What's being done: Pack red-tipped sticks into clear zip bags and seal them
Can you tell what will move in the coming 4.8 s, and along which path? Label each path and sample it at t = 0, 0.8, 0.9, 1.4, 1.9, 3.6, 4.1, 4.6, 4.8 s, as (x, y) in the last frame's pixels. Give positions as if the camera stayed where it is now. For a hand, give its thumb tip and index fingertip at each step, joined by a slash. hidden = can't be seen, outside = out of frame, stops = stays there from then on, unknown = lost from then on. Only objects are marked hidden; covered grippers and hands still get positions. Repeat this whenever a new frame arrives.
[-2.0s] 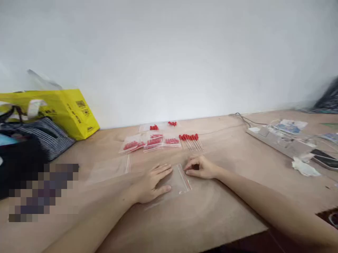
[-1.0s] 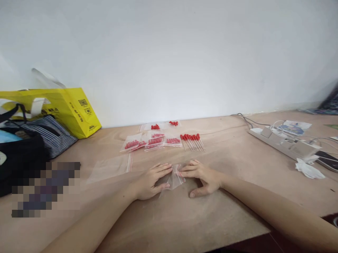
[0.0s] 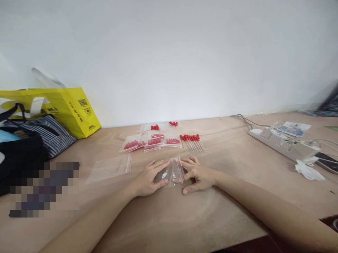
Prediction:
red-tipped stick: (201, 143) (196, 148) (195, 149) (192, 152) (176, 166) (170, 170) stops
red-tipped stick: hidden hidden hidden hidden (200, 142) (202, 144) (200, 153) (190, 159) (198, 154)
right hand: (186, 198)/(174, 183) (184, 140)/(187, 137) (184, 140)/(187, 137) (192, 146)/(195, 137) (183, 163)/(181, 158) (196, 131)/(198, 131) (204, 140)/(204, 142) (199, 148)/(199, 147) (206, 143)/(207, 143)

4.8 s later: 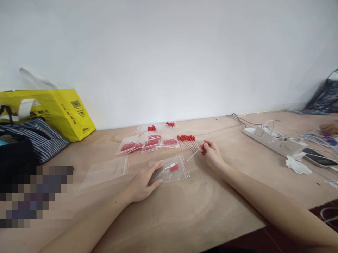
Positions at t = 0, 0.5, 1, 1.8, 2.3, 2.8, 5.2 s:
red-tipped stick: (195, 154) (188, 158) (174, 169) (170, 172) stops
red-tipped stick: hidden hidden (195, 142) (199, 141) (200, 141) (191, 155) (168, 170)
left hand: (159, 180)/(162, 162) (160, 180)/(163, 162) (160, 180)/(163, 162) (159, 178)/(162, 166) (160, 179)/(163, 167) (160, 179)/(163, 166) (159, 179)/(163, 169)
right hand: (203, 143)/(204, 143) (194, 150)/(196, 150) (182, 167)/(181, 167) (192, 140)/(195, 139) (198, 136)/(199, 135) (195, 149)/(195, 147) (189, 134)/(190, 135)

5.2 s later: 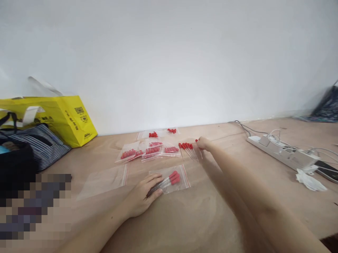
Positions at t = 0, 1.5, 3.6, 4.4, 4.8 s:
red-tipped stick: (199, 148) (183, 176) hidden hidden hidden
red-tipped stick: hidden (194, 151) hidden (196, 162) (188, 168)
right hand: (192, 141)/(192, 142) (193, 171)/(194, 170) unknown

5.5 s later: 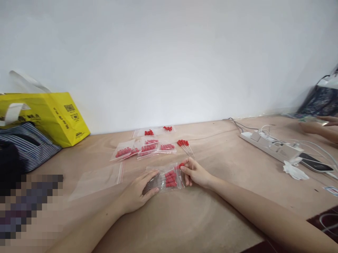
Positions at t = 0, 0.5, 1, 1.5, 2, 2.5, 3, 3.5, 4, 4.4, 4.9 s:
clear zip bag: (165, 178) (165, 178) (166, 177) (162, 171) (164, 166) (164, 170) (161, 171) stops
red-tipped stick: (175, 169) (167, 171) hidden hidden hidden hidden hidden hidden hidden hidden hidden
left hand: (157, 188)/(161, 172) (156, 188)/(160, 171) (155, 185)/(164, 174) (168, 189)/(162, 186) (159, 182)/(161, 187) (160, 189)/(163, 174) (160, 188)/(163, 174) (160, 188)/(163, 177) (160, 188)/(165, 174) stops
right hand: (179, 167)/(183, 166) (172, 168)/(173, 168) (183, 169)/(177, 162) (175, 178)/(171, 175) (171, 174)/(173, 174) (176, 183)/(171, 165) (174, 181)/(165, 174) (173, 175)/(166, 172) (176, 186)/(168, 184) (170, 192)/(169, 178) (178, 182)/(173, 178)

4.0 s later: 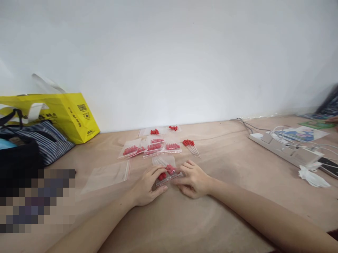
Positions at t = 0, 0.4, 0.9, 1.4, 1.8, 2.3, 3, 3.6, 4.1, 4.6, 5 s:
clear zip bag: (166, 170) (165, 170) (165, 170) (164, 169) (165, 168) (165, 168) (165, 167) (165, 169) (166, 167) (175, 163) (177, 144)
clear zip bag: (107, 175) (107, 175) (107, 175) (107, 175) (107, 175) (107, 175) (107, 175) (107, 175) (107, 175) (107, 175) (116, 178)
left hand: (165, 186)/(170, 172) (165, 187)/(170, 170) (164, 188)/(168, 171) (157, 188)/(161, 183) (156, 183)/(161, 183) (156, 183)/(159, 184) (162, 179)/(164, 180) (166, 178)/(168, 180) (151, 179)/(156, 179) (142, 179)/(144, 170) (127, 185)/(125, 173)
right hand: (181, 185)/(173, 182) (175, 191)/(174, 177) (183, 181)/(178, 177) (177, 175)/(178, 175) (178, 173)/(178, 175) (180, 174)/(183, 177) (175, 174)/(178, 176) (172, 177)/(175, 179) (179, 172)/(180, 176) (188, 168)/(183, 168) (190, 145)/(189, 146)

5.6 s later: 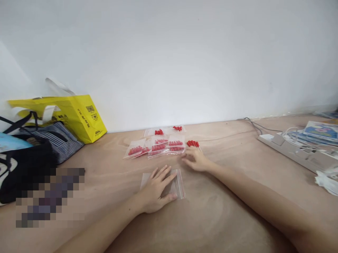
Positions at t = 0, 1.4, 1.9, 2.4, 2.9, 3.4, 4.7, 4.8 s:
clear zip bag: (163, 186) (168, 182) (174, 179) (174, 177) (173, 178) (174, 177) (176, 173) (176, 174)
red-tipped stick: (200, 148) (200, 148) (200, 148) (200, 148) (200, 153) (200, 158) (175, 174) (175, 174)
left hand: (175, 195)/(178, 173) (182, 189)/(180, 167) (173, 188)/(174, 169) (173, 189)/(174, 170) (172, 189)/(174, 171) (174, 186)/(176, 169) (164, 187)/(167, 172) (162, 185)/(166, 173)
right hand: (185, 160)/(182, 159) (191, 194)/(179, 184) (197, 202)/(182, 187) (197, 143)/(198, 142) unknown

